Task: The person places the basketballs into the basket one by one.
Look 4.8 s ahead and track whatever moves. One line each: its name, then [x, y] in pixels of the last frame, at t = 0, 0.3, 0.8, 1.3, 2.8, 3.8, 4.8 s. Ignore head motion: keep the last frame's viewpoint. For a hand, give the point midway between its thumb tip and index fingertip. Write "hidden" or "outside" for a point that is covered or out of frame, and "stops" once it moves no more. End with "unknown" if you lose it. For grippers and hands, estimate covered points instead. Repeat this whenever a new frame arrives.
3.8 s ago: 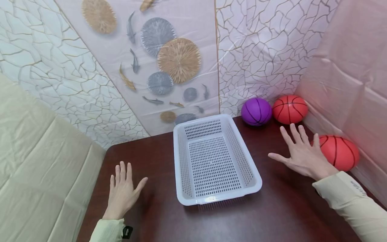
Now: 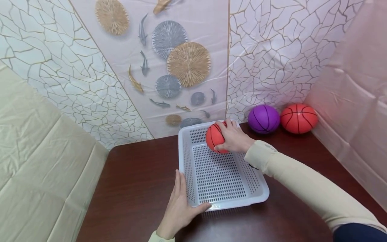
right hand: [218, 135] [216, 134] [218, 137] [219, 137] [303, 111] [299, 114] [308, 117]

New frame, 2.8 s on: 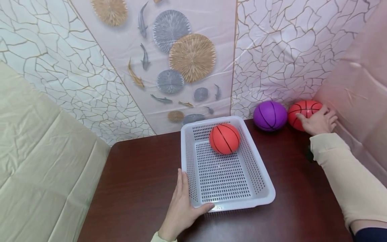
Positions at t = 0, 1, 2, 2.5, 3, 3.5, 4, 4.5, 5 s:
small red basketball: [306, 116] [307, 115] [313, 117] [300, 110] [266, 118] [244, 140] [234, 160] [232, 168] [233, 170]
right hand: [313, 109] [309, 111] [318, 115] [308, 108] [273, 116] [250, 140] [238, 159] [236, 168] [236, 170]

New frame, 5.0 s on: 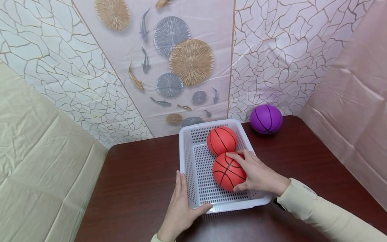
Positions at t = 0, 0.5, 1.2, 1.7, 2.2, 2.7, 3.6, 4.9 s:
right hand: [233, 171] [232, 169] [232, 165] [277, 111] [294, 113] [285, 114] [276, 114] [282, 111]

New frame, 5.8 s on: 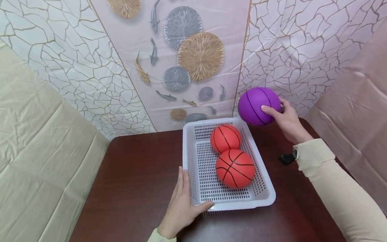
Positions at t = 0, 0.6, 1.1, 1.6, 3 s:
small purple basketball: [259, 106] [222, 127] [205, 143] [203, 148] [202, 154]
right hand: [272, 102] [229, 121] [210, 140] [204, 148] [199, 153]

